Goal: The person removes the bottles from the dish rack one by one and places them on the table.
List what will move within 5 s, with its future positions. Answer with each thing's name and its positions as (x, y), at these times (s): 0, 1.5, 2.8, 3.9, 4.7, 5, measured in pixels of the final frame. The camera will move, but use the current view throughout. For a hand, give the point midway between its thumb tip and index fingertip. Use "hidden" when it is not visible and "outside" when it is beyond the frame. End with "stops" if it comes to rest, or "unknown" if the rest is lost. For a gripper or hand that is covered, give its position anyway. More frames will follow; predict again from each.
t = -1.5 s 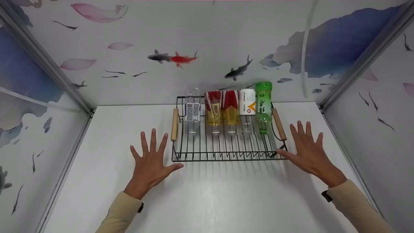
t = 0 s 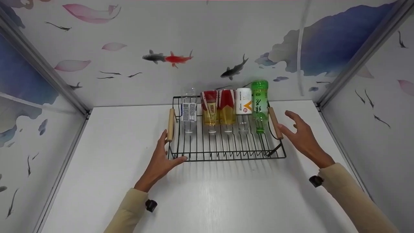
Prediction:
green plastic bottle: (260, 104) (260, 104) (260, 104) (259, 104) (261, 100) (265, 95)
right hand: (284, 119) (277, 107) (269, 104) (261, 103) (264, 98) (267, 94)

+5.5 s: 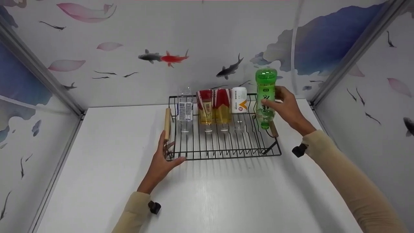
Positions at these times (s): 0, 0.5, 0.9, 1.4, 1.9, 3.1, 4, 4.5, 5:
green plastic bottle: (265, 96) (266, 107) (264, 115) (257, 123) (251, 129) (236, 150) (233, 161) (233, 166) (232, 167)
right hand: (268, 95) (267, 105) (266, 113) (260, 120) (252, 127) (238, 150) (233, 162) (232, 167) (232, 168)

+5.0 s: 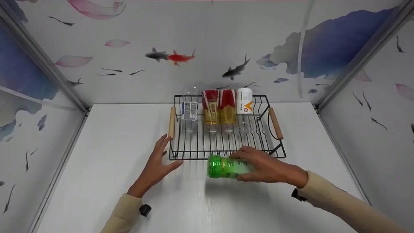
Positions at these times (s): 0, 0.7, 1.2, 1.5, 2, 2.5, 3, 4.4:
green plastic bottle: (237, 168) (236, 169) (236, 169) (235, 170) (233, 175) (233, 179) (232, 181) (218, 176)
left hand: (181, 148) (187, 151) (196, 158) (206, 163) (220, 172) (226, 181) (232, 184) (213, 182)
right hand: (236, 169) (235, 170) (235, 171) (234, 171) (233, 175) (231, 180) (230, 184) (238, 169)

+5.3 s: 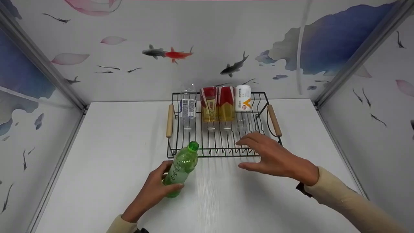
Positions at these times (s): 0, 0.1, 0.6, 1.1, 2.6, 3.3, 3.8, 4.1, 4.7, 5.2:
green plastic bottle: (182, 168) (179, 168) (164, 165) (152, 163) (150, 134) (154, 123) (157, 119) (159, 117) (157, 112) (157, 111)
left hand: (186, 172) (184, 172) (171, 169) (159, 166) (156, 139) (160, 127) (163, 123) (164, 121) (162, 116) (161, 119)
right hand: (241, 156) (242, 155) (245, 149) (247, 145) (253, 131) (254, 126) (253, 124) (253, 124) (255, 123) (256, 121)

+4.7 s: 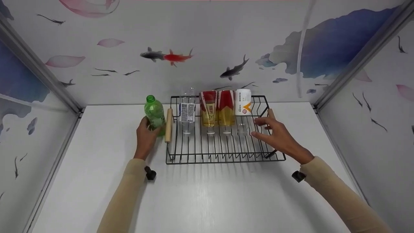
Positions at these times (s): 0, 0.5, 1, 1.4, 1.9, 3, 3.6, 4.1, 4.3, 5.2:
left hand: (160, 120) (159, 123) (156, 137) (159, 141) (166, 146) (177, 149) (179, 147) stops
right hand: (256, 128) (257, 125) (258, 123) (259, 122) (260, 120) (257, 116) (255, 112) (249, 111) (249, 111) (246, 112)

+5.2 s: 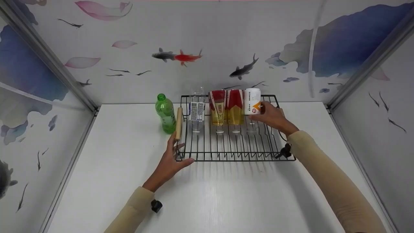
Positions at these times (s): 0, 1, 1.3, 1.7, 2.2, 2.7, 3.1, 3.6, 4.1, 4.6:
clear bottle with white and orange label: (252, 108) (259, 106) (261, 108) (261, 112) (259, 119) (257, 125) (255, 129) (252, 133) (247, 139) (244, 145)
right hand: (255, 111) (261, 109) (264, 111) (264, 115) (263, 121) (261, 127) (259, 133) (256, 137) (252, 143) (250, 148)

